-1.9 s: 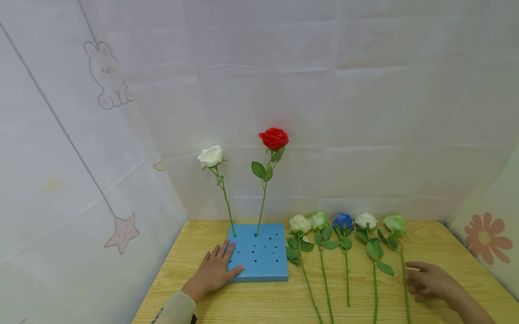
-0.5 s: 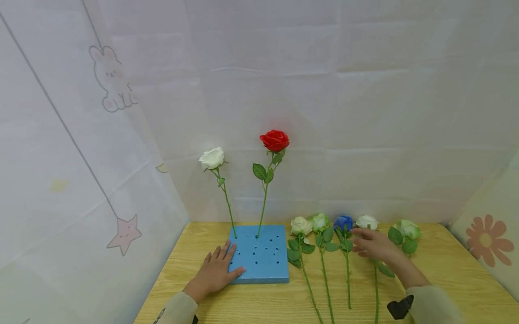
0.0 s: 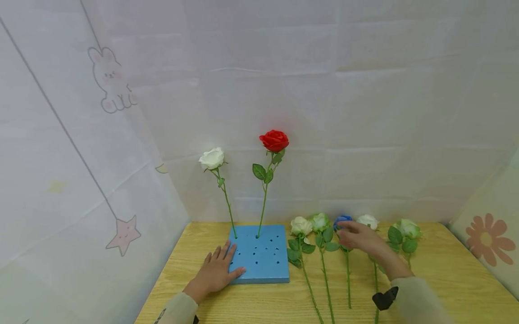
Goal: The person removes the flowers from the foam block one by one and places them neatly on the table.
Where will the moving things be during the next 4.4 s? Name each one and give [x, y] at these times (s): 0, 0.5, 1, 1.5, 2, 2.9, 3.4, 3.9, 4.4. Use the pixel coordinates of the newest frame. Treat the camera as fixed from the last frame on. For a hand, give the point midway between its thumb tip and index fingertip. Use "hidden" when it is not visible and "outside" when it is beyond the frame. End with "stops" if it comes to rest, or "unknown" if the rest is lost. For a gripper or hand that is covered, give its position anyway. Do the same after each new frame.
right hand: [331, 227] [315, 221] [302, 216] [291, 211] [279, 209] [262, 207] [256, 207] [252, 210] [252, 213]

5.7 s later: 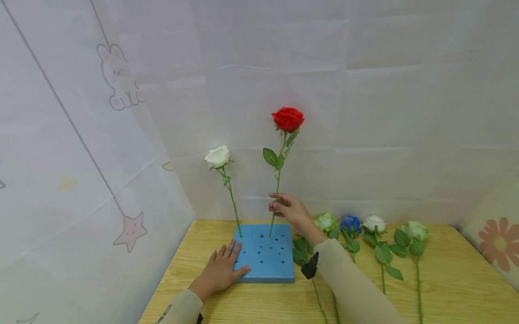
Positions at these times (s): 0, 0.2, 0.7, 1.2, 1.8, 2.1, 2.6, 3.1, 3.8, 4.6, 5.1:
red rose: [279, 167] [282, 167] [295, 168] [315, 174] [341, 185] [350, 189] [367, 201] [386, 212] [417, 228] [437, 239] [450, 252]
right hand: [264, 200] [268, 200] [281, 203] [298, 211] [326, 221] [334, 225] [354, 236] [372, 248] [398, 264] [425, 275] [441, 284]

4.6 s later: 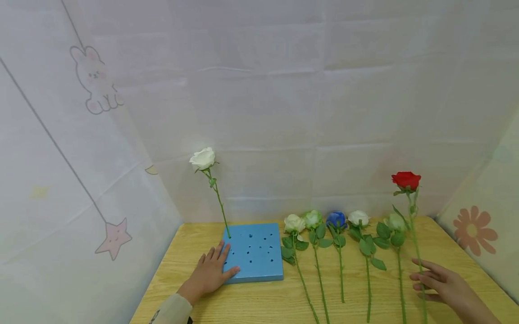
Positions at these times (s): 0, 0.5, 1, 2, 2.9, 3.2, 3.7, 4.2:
red rose: [414, 230] [426, 242] [428, 253] [410, 255] [404, 250] stops
right hand: [405, 264] [420, 273] [423, 282] [414, 282] [407, 266] [389, 252] [357, 238] [328, 226]

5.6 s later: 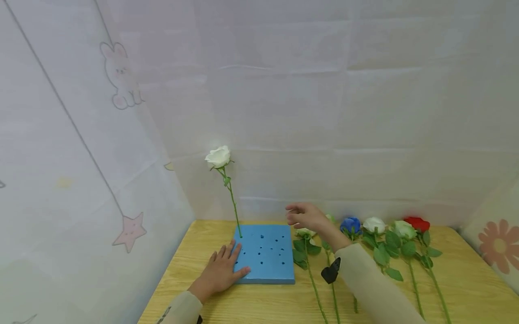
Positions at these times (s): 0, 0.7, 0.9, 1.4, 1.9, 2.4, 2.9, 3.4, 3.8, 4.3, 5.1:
white rose: [231, 190] [231, 190] [231, 190] [231, 190] [231, 190] [232, 190] [231, 184] [233, 180] [246, 178] [265, 179] [312, 185]
right hand: [280, 212] [256, 207] [248, 207] [236, 206] [229, 208] [225, 213] [224, 208] [226, 205] [239, 203] [258, 206] [301, 212]

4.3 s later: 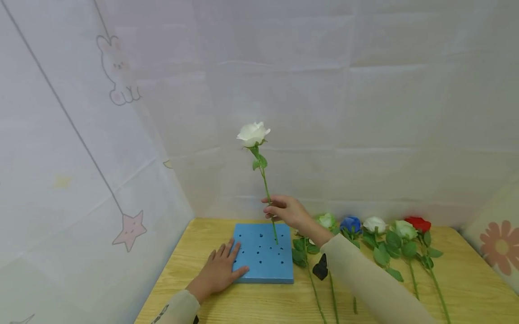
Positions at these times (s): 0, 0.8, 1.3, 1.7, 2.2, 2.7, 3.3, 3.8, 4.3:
white rose: [264, 179] [311, 185] [341, 200] [374, 209] [413, 224] [448, 239] [463, 258] [471, 266] [471, 271]
right hand: [257, 206] [300, 212] [330, 223] [361, 231] [401, 244] [435, 257] [452, 269] [458, 277] [458, 283]

